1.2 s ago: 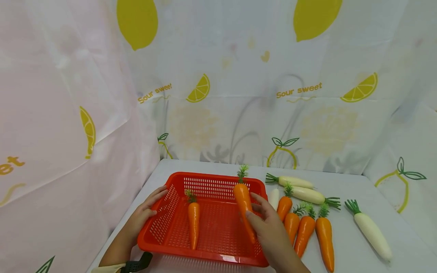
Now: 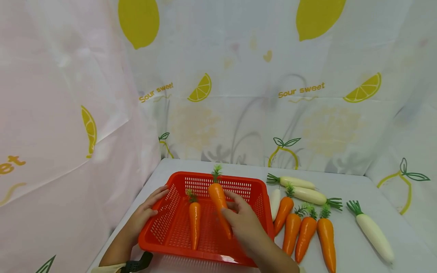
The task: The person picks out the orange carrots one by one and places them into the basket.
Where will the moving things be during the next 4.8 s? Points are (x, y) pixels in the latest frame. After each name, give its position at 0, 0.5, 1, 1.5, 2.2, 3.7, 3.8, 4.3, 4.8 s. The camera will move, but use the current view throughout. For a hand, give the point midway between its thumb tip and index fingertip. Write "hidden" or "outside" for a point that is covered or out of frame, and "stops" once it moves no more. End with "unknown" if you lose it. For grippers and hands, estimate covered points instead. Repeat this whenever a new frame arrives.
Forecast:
orange toy carrot: (220, 203) (211, 202) (201, 204) (194, 203) (192, 203) (181, 219) stops
right hand: (219, 199) (209, 198) (199, 201) (192, 200) (190, 197) (196, 198) (198, 198) (206, 199) (217, 198)

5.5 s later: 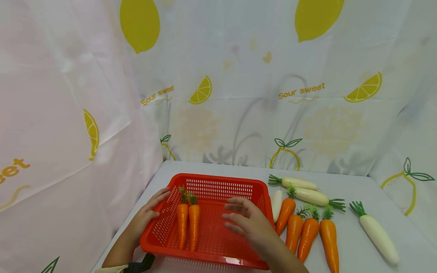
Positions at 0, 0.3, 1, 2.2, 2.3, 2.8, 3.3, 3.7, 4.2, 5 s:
right hand: (225, 206) (229, 208) (236, 212) (269, 205) (270, 205) (277, 205) (284, 207) (291, 211) (297, 212) (315, 216)

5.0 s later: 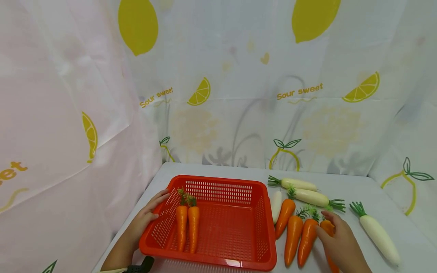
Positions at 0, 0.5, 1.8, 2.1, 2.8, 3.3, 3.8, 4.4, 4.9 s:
light orange toy carrot: (328, 240) (329, 241) (330, 242) (331, 243) (329, 243) (326, 241) (324, 238) (315, 235) (308, 233)
right hand: (315, 217) (322, 222) (325, 231) (326, 231) (328, 229) (328, 227) (325, 224) (317, 218) (308, 218)

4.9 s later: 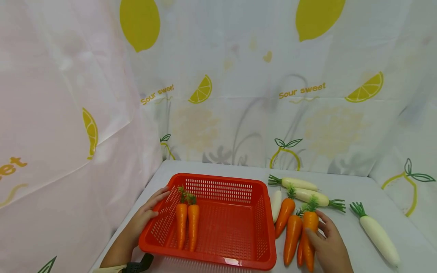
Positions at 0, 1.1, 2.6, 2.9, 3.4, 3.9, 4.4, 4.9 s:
light orange toy carrot: (309, 235) (291, 230) (268, 220) (264, 217) (251, 216) (240, 213) (227, 213) (219, 209)
right hand: (308, 217) (288, 213) (264, 201) (261, 198) (249, 197) (237, 195) (222, 194) (213, 192)

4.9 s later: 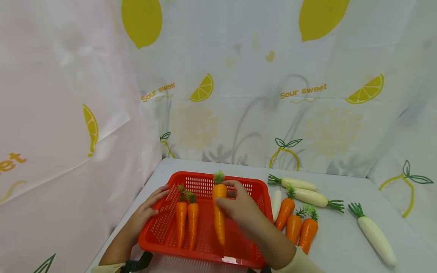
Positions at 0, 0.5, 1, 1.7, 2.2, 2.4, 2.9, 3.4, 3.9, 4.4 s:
light orange toy carrot: (219, 209) (211, 204) (205, 205) (205, 222) stops
right hand: (214, 191) (207, 187) (201, 189) (209, 189) (213, 191) (216, 193) (218, 201) (229, 200) (243, 201) (262, 201)

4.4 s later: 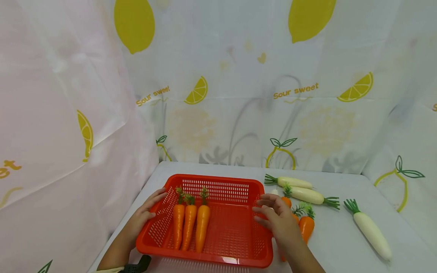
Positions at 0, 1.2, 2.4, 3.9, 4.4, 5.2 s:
right hand: (258, 200) (282, 211) (301, 220) (302, 228) (310, 226) (315, 225)

